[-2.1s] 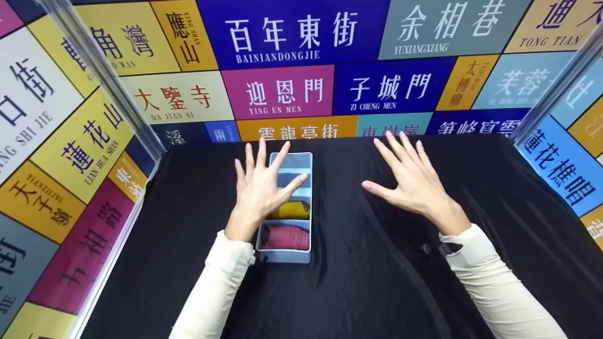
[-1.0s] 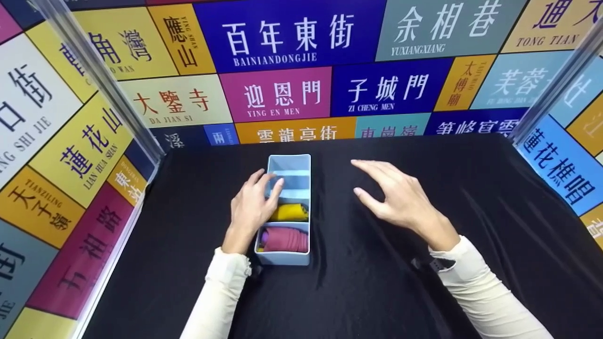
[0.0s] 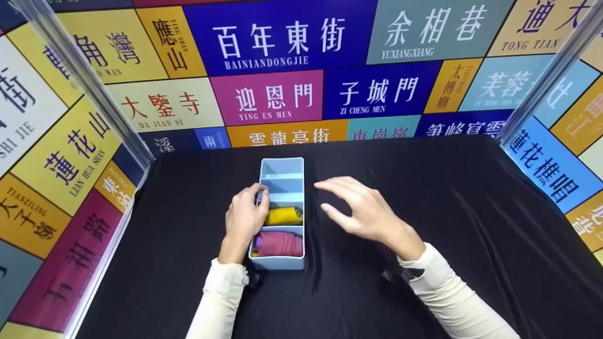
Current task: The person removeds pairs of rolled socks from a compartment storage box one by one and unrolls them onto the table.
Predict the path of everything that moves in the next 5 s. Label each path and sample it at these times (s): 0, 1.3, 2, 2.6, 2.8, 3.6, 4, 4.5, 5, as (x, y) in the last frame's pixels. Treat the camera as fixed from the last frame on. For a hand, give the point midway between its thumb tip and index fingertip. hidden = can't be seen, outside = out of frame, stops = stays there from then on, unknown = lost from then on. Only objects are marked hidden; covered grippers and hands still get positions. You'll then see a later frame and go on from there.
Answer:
pink sock with purple cuff and yellow toe: (279, 244) (279, 244) (274, 244) (275, 244) (275, 245) (275, 243) (277, 239) (279, 239) (287, 230)
right hand: (326, 192) (291, 244) (290, 244) (295, 244) (296, 244) (291, 240) (293, 235) (295, 234) (301, 224)

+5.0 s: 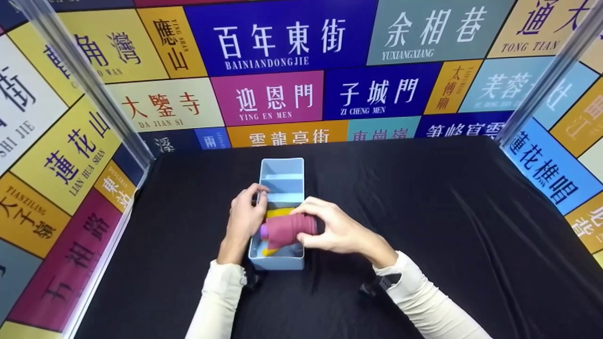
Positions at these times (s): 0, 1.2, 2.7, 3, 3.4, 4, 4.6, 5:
pink sock with purple cuff and yellow toe: (287, 230) (330, 220) (345, 225) (346, 225) (346, 220) (339, 214) stops
left hand: (273, 188) (273, 188) (294, 188) (333, 215) (354, 239) stops
right hand: (301, 224) (342, 214) (353, 219) (353, 216) (354, 213) (349, 206) stops

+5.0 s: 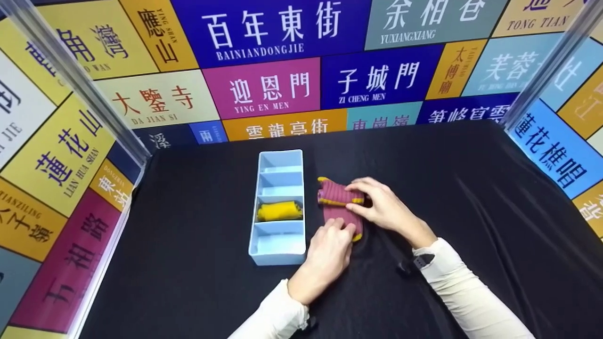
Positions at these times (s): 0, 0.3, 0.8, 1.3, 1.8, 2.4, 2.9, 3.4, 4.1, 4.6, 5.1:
right hand: (352, 193) (354, 186) (350, 188) (353, 181) (354, 177) (357, 175) (358, 169) (364, 166) (367, 166) (358, 179) (358, 170)

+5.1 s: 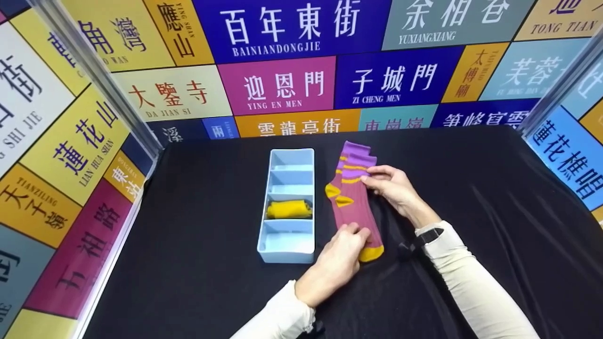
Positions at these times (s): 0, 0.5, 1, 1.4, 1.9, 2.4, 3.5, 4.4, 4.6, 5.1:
pink sock with purple cuff and yellow toe: (356, 203) (357, 203) (366, 201) (380, 202) (383, 203) stops
left hand: (365, 241) (362, 236) (358, 229) (365, 234) (382, 246) (385, 246) (323, 193) (283, 181) (278, 177) (277, 177)
right hand: (369, 171) (370, 175) (378, 177) (393, 175) (395, 176) (394, 174) (376, 173) (345, 188) (339, 192) (319, 201)

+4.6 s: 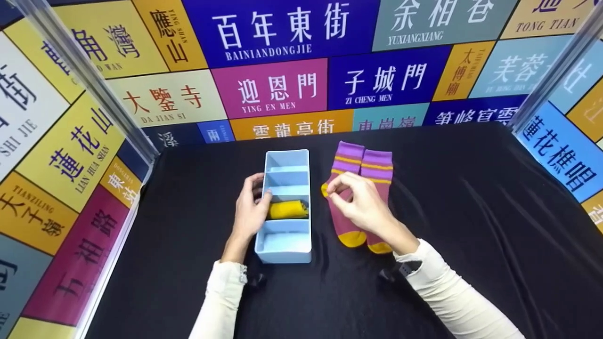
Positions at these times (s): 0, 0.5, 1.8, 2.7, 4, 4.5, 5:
pair of yellow socks: (287, 209) (287, 209) (279, 212) (276, 213) (284, 206) (294, 202) (321, 197)
right hand: (334, 190) (315, 200) (291, 216) (290, 212) (289, 205) (300, 198) (327, 192)

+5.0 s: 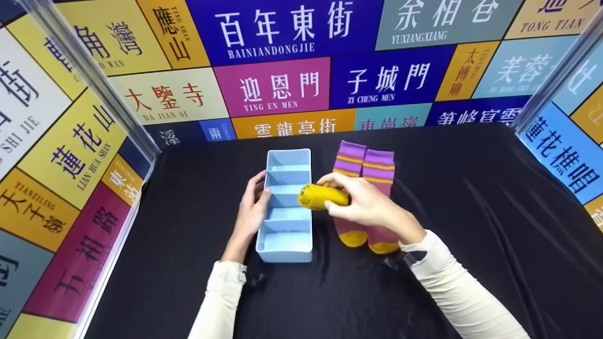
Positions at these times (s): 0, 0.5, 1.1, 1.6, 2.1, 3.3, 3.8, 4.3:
pair of yellow socks: (322, 197) (349, 198) (381, 204) (403, 210) (414, 213) stops
left hand: (273, 177) (274, 177) (274, 176) (274, 176) (274, 176) (389, 204) (414, 225) (415, 233)
right hand: (328, 192) (355, 194) (386, 197) (405, 201) (418, 202) (419, 204) (419, 203) (422, 194)

